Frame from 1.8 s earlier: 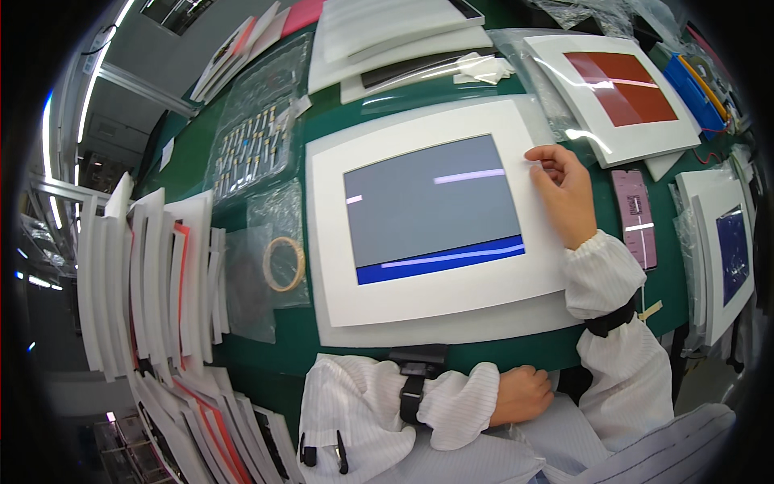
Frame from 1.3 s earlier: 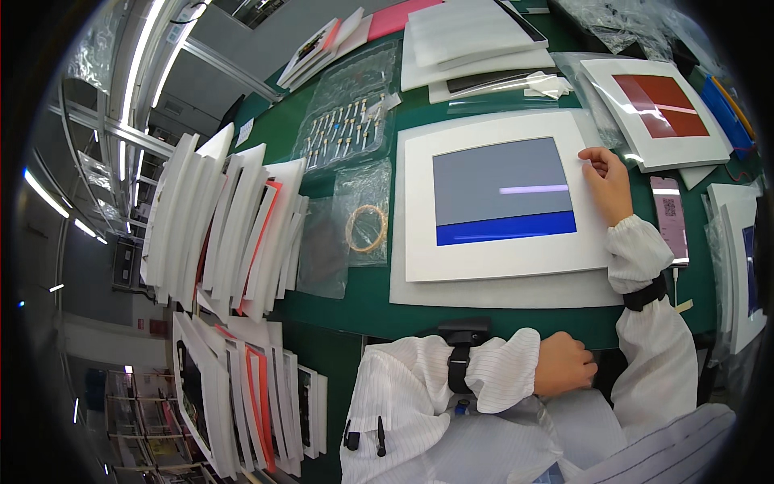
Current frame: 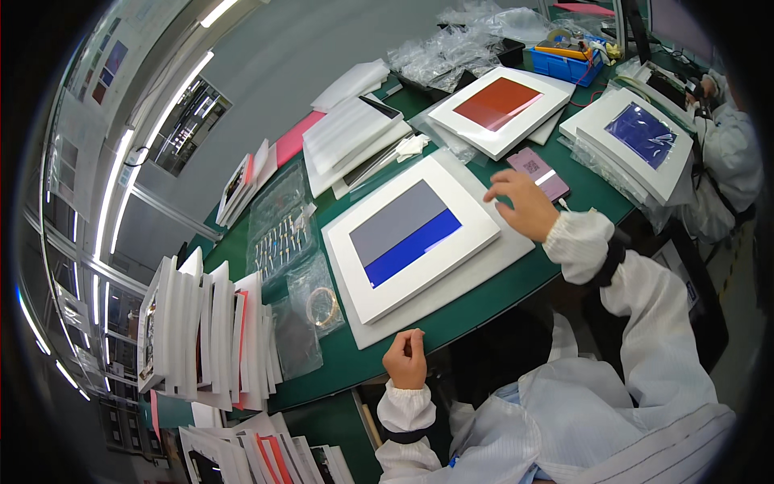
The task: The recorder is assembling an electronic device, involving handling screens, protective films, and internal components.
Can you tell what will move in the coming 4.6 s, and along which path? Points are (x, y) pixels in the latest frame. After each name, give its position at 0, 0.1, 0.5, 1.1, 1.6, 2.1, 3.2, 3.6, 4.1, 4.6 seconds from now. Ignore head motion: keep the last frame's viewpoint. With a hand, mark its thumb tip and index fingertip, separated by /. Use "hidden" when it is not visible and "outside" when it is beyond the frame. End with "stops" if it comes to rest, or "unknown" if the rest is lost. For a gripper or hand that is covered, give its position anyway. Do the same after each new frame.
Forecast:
clear protective film: (463, 123) (463, 123) (466, 123) (379, 220) (410, 249) (410, 258) (401, 242) (404, 237) stops
left hand: (415, 331)/(418, 335) (417, 332)/(420, 335) (422, 335)/(424, 338) (350, 247)/(339, 227) (332, 285)/(377, 273) (369, 302)/(370, 298) (344, 249)/(342, 249) (344, 244)/(343, 244) stops
right hand: (499, 210)/(491, 198) (499, 186)/(486, 168) (490, 152)/(485, 146) (396, 149)/(385, 154) (445, 191)/(443, 194) (462, 217)/(458, 215) (429, 179)/(427, 177) (429, 176)/(429, 174) stops

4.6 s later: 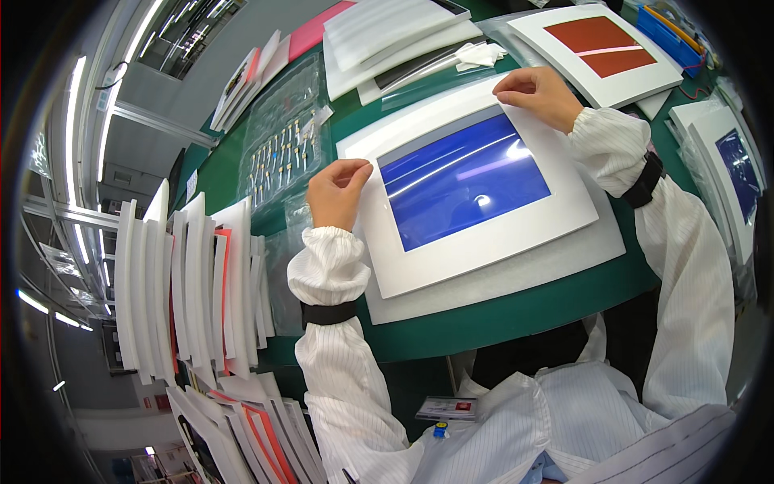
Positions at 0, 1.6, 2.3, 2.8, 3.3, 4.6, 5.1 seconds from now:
white-framed display unit: (462, 177) (462, 177) (461, 172) (467, 167) (443, 161) (474, 236) (474, 236)
clear protective film: (457, 175) (451, 172) (461, 172) (467, 167) (443, 160) hidden hidden
left hand: (367, 169)/(364, 165) (446, 213)/(429, 172) (353, 178)/(359, 192) (367, 176)/(365, 190) (321, 200)/(315, 187) (472, 310)/(470, 297) (489, 313)/(482, 293)
right hand: (501, 95)/(497, 93) (486, 210)/(471, 156) (542, 129)/(547, 124) (540, 115)/(551, 127) (559, 101)/(549, 101) (506, 259)/(504, 245) (506, 263)/(498, 256)

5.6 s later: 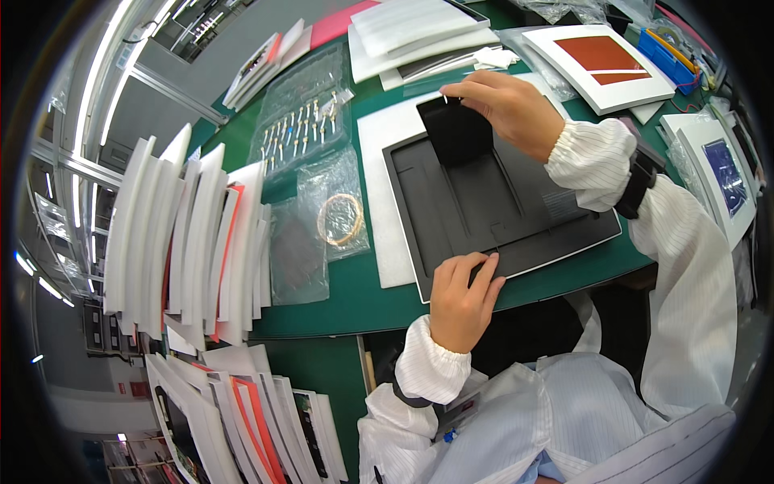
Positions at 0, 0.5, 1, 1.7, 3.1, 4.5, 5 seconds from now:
white-framed display unit: (496, 200) (506, 187) (539, 146) (443, 56) (430, 78) hidden hidden
clear protective film: hidden hidden hidden (455, 52) (435, 77) hidden hidden
black rectangular back cover: (457, 131) (506, 81) (667, 113) (532, 173) (528, 193) stops
translucent plastic bag: (621, 1) (621, 1) (621, 1) (621, 1) (621, 1) (621, 1) outside
left hand: (497, 280)/(495, 258) (476, 287)/(491, 258) (444, 222)/(458, 171) (336, 35)/(308, 34) (312, 163)/(345, 157) unknown
right hand: (472, 111)/(458, 94) (543, 59)/(534, 42) (694, 121)/(681, 109) (555, 169)/(561, 152) (577, 91)/(553, 97) (619, 21)/(623, 19) (626, 6)/(630, 9)

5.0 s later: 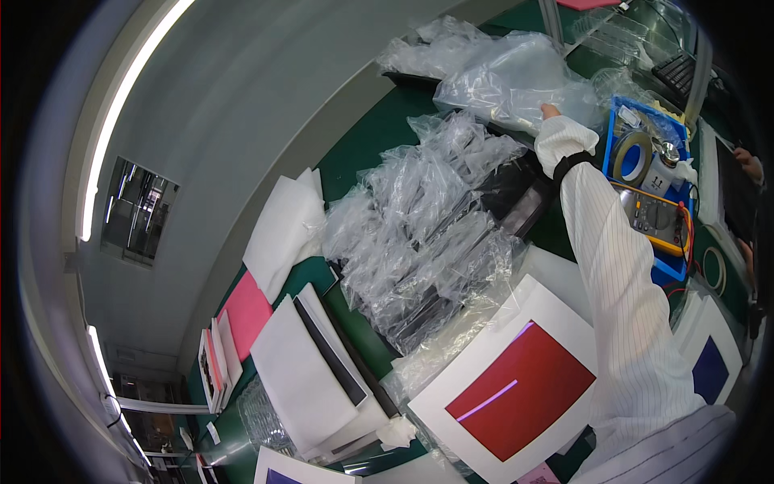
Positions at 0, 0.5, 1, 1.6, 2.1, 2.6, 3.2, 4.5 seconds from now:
translucent plastic bag: (514, 80) (497, 69) (471, 59) (445, 304) (462, 306) stops
translucent plastic bag: hidden hidden hidden (537, 79) (537, 79) (518, 78) (623, 97) (643, 415)
right hand: (545, 123)/(551, 115) (522, 79)/(531, 83) (521, 11)/(526, 13) (519, 274)/(528, 252) (537, 134)/(535, 129) (512, 131)/(507, 123) (710, 82)/(699, 69) (731, 377)/(725, 369)

